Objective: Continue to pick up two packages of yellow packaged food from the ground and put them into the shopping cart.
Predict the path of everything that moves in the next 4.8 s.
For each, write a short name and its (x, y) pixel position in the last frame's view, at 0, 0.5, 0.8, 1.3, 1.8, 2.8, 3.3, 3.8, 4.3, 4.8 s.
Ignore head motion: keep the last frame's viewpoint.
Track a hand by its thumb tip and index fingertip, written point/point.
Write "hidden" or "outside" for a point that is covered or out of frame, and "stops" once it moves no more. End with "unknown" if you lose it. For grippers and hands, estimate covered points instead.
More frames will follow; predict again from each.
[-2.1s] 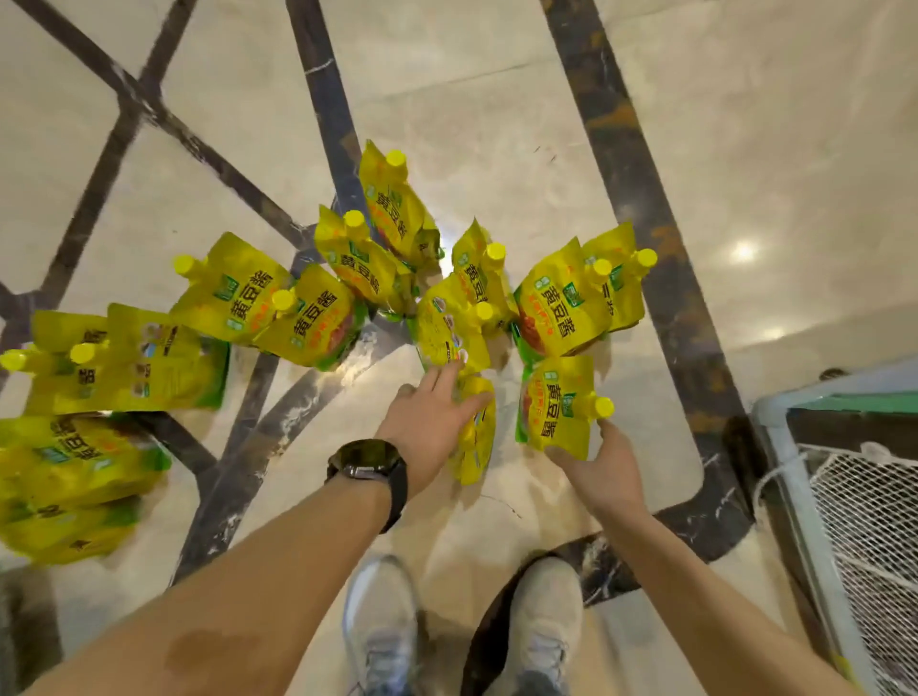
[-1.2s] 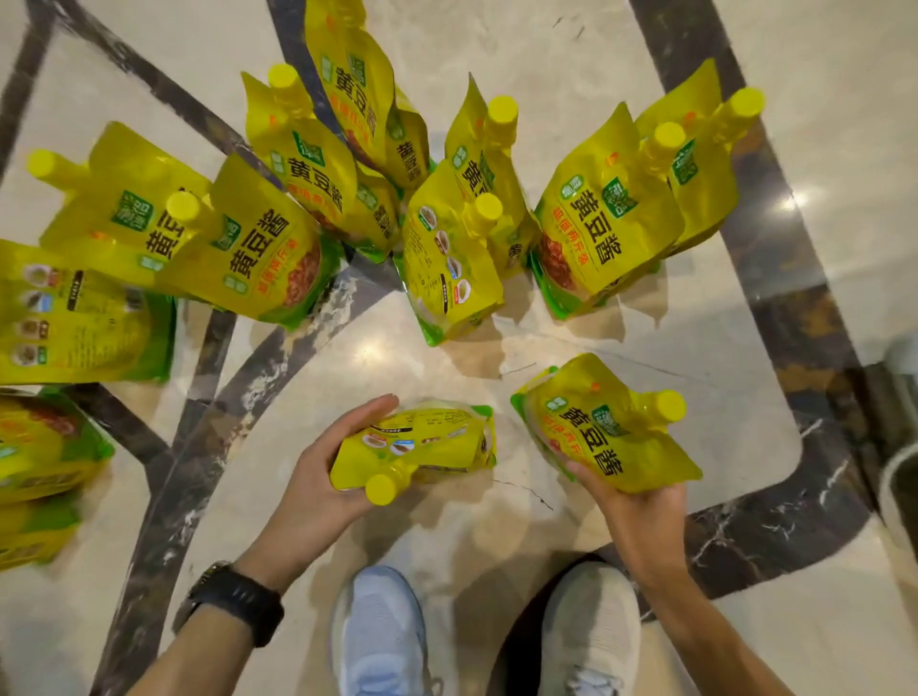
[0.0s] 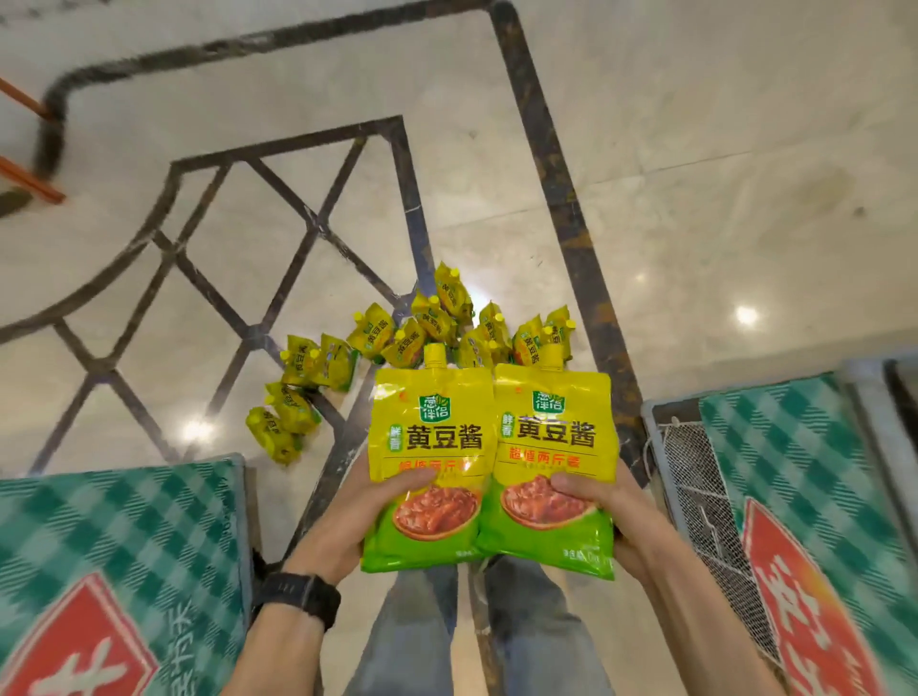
yellow soybean paste pouch: (429, 465) (185, 658) outside hidden hidden hidden hidden hidden hidden hidden
yellow soybean paste pouch: (551, 466) (504, 630) outside hidden hidden hidden hidden hidden hidden hidden
left hand: (444, 494)/(432, 444) (205, 679)/(277, 514) outside/(225, 641) outside unknown
right hand: (547, 497)/(546, 444) outside/(519, 543) outside unknown

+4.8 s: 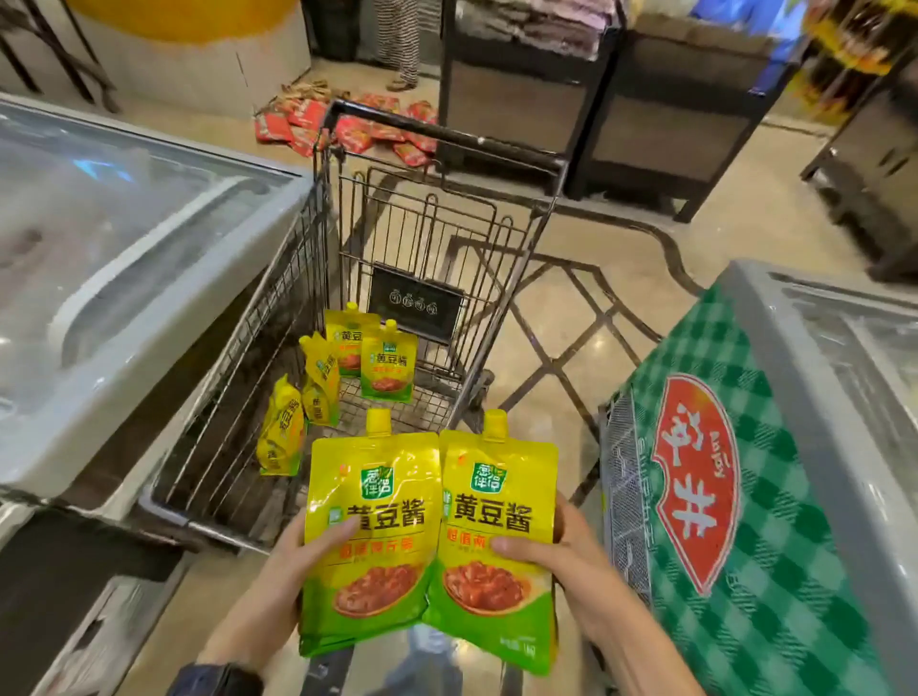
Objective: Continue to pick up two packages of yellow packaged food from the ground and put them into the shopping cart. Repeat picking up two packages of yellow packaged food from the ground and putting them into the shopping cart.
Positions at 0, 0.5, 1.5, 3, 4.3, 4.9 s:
yellow soybean paste pouch: (372, 538) (329, 392) (316, 407) (387, 396) hidden hidden
yellow soybean paste pouch: (493, 542) (406, 344) (367, 375) hidden hidden hidden
left hand: (375, 530)/(369, 504) (337, 409)/(300, 396) (324, 432)/(309, 414) (289, 647)/outside unknown
right hand: (498, 562)/(506, 493) (405, 348)/(413, 323) (371, 362)/(376, 365) (282, 499)/(181, 504) unknown

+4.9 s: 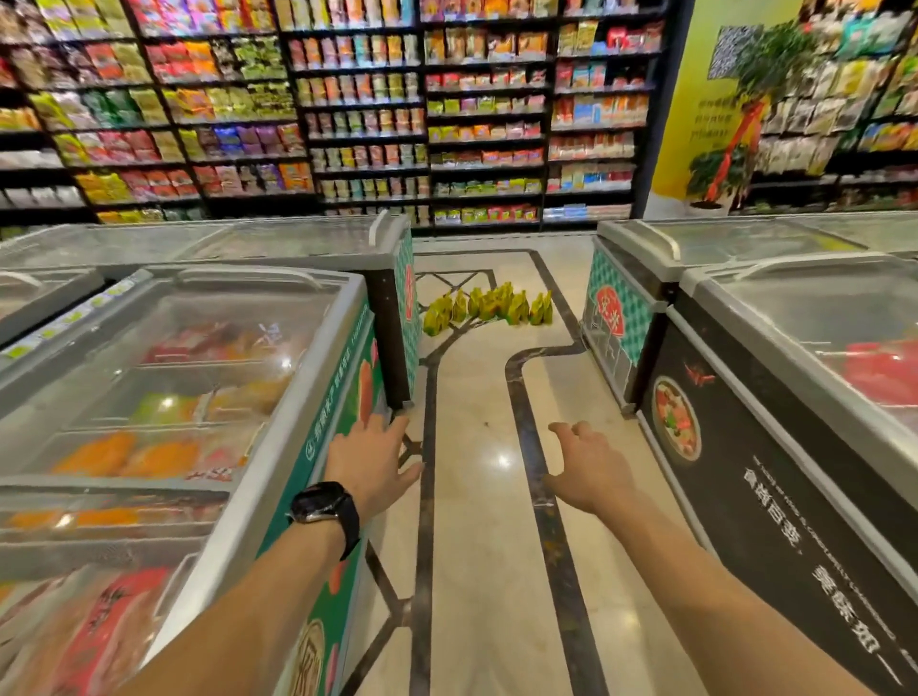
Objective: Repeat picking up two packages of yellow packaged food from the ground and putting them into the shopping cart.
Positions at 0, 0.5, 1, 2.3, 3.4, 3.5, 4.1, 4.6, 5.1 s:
left hand: (426, 458)/(406, 422) (435, 340)/(423, 324) (459, 279)/(449, 268) (459, 231)/(451, 229) (440, 309)/(433, 312) (437, 313)/(433, 316) (443, 326)/(433, 324) (437, 319)/(432, 329) (443, 300)/(439, 309)
right hand: (540, 474)/(554, 424) (498, 351)/(509, 328) (500, 288)/(508, 275) (482, 230)/(485, 226) (448, 300)/(438, 299) (444, 303)/(437, 304) (454, 309)/(448, 302) (451, 315)/(445, 314) (455, 300)/(453, 304)

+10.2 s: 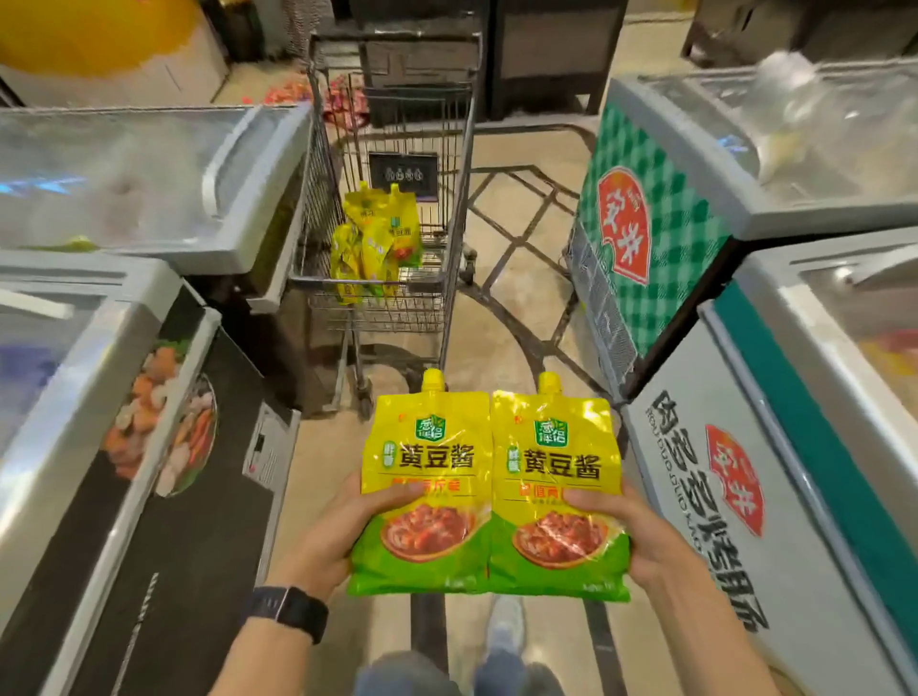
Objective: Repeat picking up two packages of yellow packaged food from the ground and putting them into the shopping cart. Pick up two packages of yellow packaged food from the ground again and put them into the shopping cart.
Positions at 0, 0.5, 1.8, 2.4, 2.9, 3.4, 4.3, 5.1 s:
yellow soybean paste pouch: (425, 491) (428, 279) (417, 224) (412, 240) (421, 244) (421, 244) hidden hidden
yellow soybean paste pouch: (556, 494) (515, 268) (424, 172) (436, 204) (441, 173) hidden hidden hidden
left hand: (434, 500)/(431, 470) (435, 262)/(430, 273) (421, 211)/(409, 222) (415, 234)/(405, 235) (415, 215)/(402, 225) (452, 233)/(437, 255) (751, 323)/(822, 359) outside
right hand: (570, 527)/(550, 464) (514, 254)/(518, 263) (425, 174)/(423, 166) (434, 195)/(434, 194) (416, 171)/(402, 166) (383, 189)/(341, 188) (590, 303)/(583, 334) outside

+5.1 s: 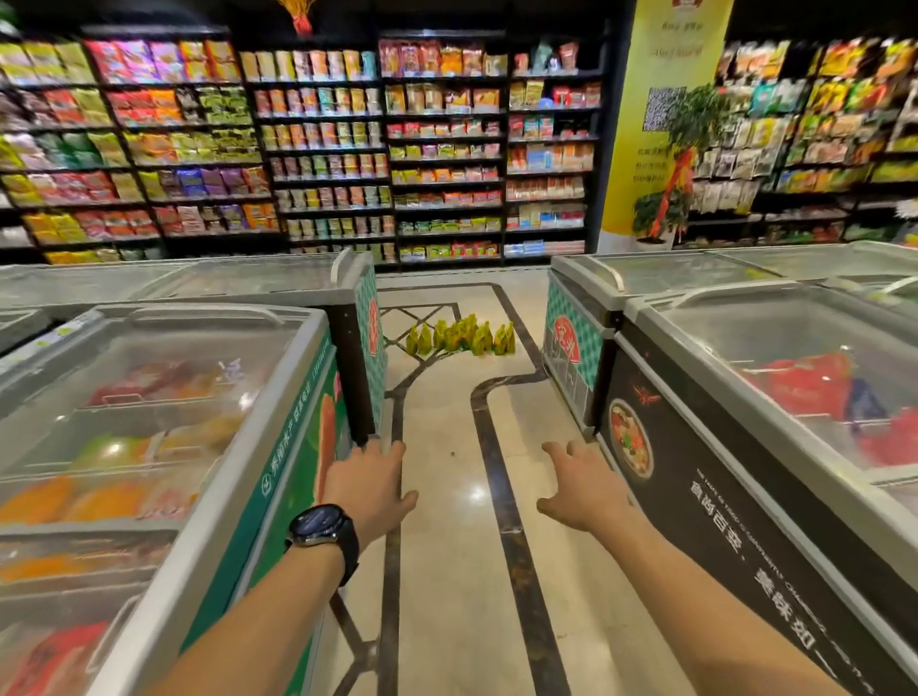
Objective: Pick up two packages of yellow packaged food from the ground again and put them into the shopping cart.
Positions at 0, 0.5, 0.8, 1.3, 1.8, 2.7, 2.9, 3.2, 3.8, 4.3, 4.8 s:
left hand: (420, 484)/(403, 441) (421, 352)/(413, 330) (426, 316)/(419, 300) (432, 284)/(424, 275) (416, 265)/(409, 260) (415, 256)/(407, 255) (412, 267)/(405, 268) (412, 294)/(405, 297) (414, 337)/(411, 335) stops
right hand: (534, 500)/(544, 442) (478, 367)/(487, 339) (472, 324)/(481, 302) (470, 293)/(477, 279) (453, 270)/(458, 261) (444, 258)/(447, 255) (440, 266)/(441, 263) (430, 287)/(433, 286) (427, 328)/(424, 331) (427, 342)/(424, 338) (425, 341)/(424, 335)

